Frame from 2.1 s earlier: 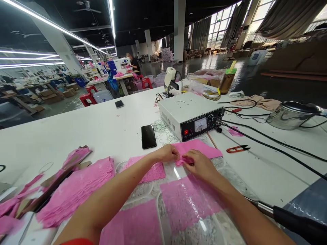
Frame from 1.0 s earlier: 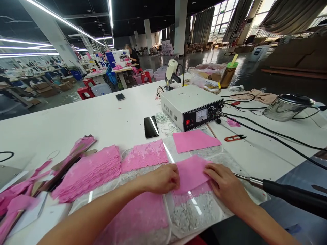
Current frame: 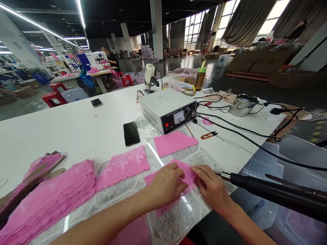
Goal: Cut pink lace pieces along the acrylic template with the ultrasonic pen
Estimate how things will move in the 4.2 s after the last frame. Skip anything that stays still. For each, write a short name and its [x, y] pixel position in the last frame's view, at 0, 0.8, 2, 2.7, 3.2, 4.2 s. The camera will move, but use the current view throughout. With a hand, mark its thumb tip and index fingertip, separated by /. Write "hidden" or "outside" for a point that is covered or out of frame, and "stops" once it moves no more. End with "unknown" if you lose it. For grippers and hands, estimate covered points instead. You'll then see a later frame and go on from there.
pink fabric panel: [133, 233] [133, 233] [133, 233] [133, 233] [133, 233] [119, 228]
left hand: [183, 184]/[183, 183] [189, 173]/[193, 171] [185, 174]/[193, 173] [187, 175]/[193, 180] [189, 173]/[195, 177] [96, 227]/[99, 232]
right hand: [200, 174]/[188, 168] [200, 174]/[191, 165] [203, 174]/[196, 169] [200, 179]/[197, 182] [199, 175]/[199, 182] unknown

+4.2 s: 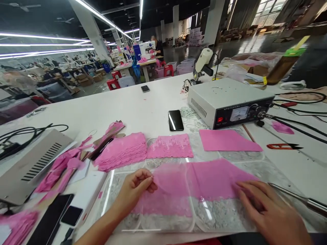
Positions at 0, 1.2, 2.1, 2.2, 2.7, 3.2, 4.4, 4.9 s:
pink fabric panel: hidden [215, 181] [220, 175] [222, 175] [232, 173] [230, 169] stops
left hand: [156, 177]/[154, 182] [129, 196]/[132, 204] [196, 184]/[199, 188] [201, 185]/[200, 189] [222, 184]/[233, 179] [244, 194]/[258, 182] [248, 197]/[273, 191] [248, 197]/[274, 192]

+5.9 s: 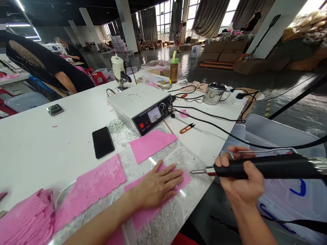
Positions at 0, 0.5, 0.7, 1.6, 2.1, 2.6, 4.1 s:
black ultrasonic pen: [266, 167] [271, 176] [265, 175] [265, 175] [271, 177] [219, 197] [195, 213]
left hand: [177, 193]/[185, 178] [178, 192]/[185, 178] [179, 193]/[185, 179] [178, 192]/[186, 182] [175, 195]/[181, 180] [145, 218]/[150, 196] [149, 221]/[152, 199]
right hand: [241, 160]/[236, 151] [238, 170]/[236, 164] [235, 170]/[232, 163] [232, 171]/[229, 166] [243, 174]/[240, 168] [200, 212]/[196, 201] outside/[149, 243]

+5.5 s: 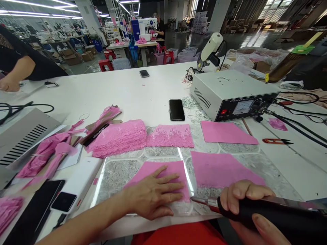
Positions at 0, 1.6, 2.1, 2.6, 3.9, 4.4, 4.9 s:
black ultrasonic pen: [281, 218] hidden hidden [132, 201] [222, 143] [249, 149] [243, 149]
left hand: [173, 216]/[182, 199] [119, 191]/[138, 190] [122, 191]/[139, 189] [124, 192]/[139, 191] [156, 194]/[165, 182] [179, 199]/[186, 179] [179, 200]/[187, 181]

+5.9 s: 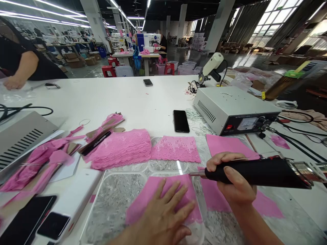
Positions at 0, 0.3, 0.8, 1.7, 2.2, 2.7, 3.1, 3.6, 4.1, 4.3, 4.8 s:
black ultrasonic pen: [255, 172] [244, 173] [249, 173] [184, 172] [181, 172] [179, 183] [176, 183] [167, 192] [160, 199] [152, 206] [161, 201]
left hand: [186, 232]/[193, 203] [146, 226]/[154, 208] [135, 228]/[144, 211] [131, 240]/[139, 221] [134, 240]/[139, 223] outside/[133, 231] outside/[133, 231] outside/[133, 231] outside/[133, 232] outside/[133, 232] outside/[130, 231]
right hand: [225, 166]/[224, 162] [222, 167]/[223, 162] [219, 165]/[219, 162] [168, 169]/[166, 163] [164, 168]/[164, 165] [163, 178]/[161, 172] [159, 179]/[159, 174] [154, 188]/[153, 181] [146, 195]/[147, 188] [137, 205]/[139, 196] [143, 202]/[144, 192]

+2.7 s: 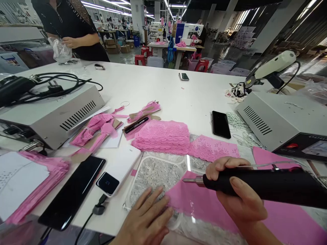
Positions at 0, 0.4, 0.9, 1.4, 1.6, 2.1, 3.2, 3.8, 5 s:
black ultrasonic pen: [263, 186] [259, 186] [252, 192] [243, 196] [240, 200] [254, 199] outside outside outside
left hand: [164, 222]/[172, 211] [163, 221]/[172, 211] [162, 224]/[173, 212] [163, 226]/[174, 213] [162, 226]/[174, 213] [159, 220]/[172, 211] [207, 225]/[211, 215] [202, 221]/[207, 214] [202, 226]/[203, 211]
right hand: [233, 176]/[230, 168] [227, 175]/[226, 170] [226, 182]/[223, 175] [218, 186]/[217, 180] [213, 192]/[210, 184] [222, 192]/[219, 182] outside outside [282, 178]/[283, 174]

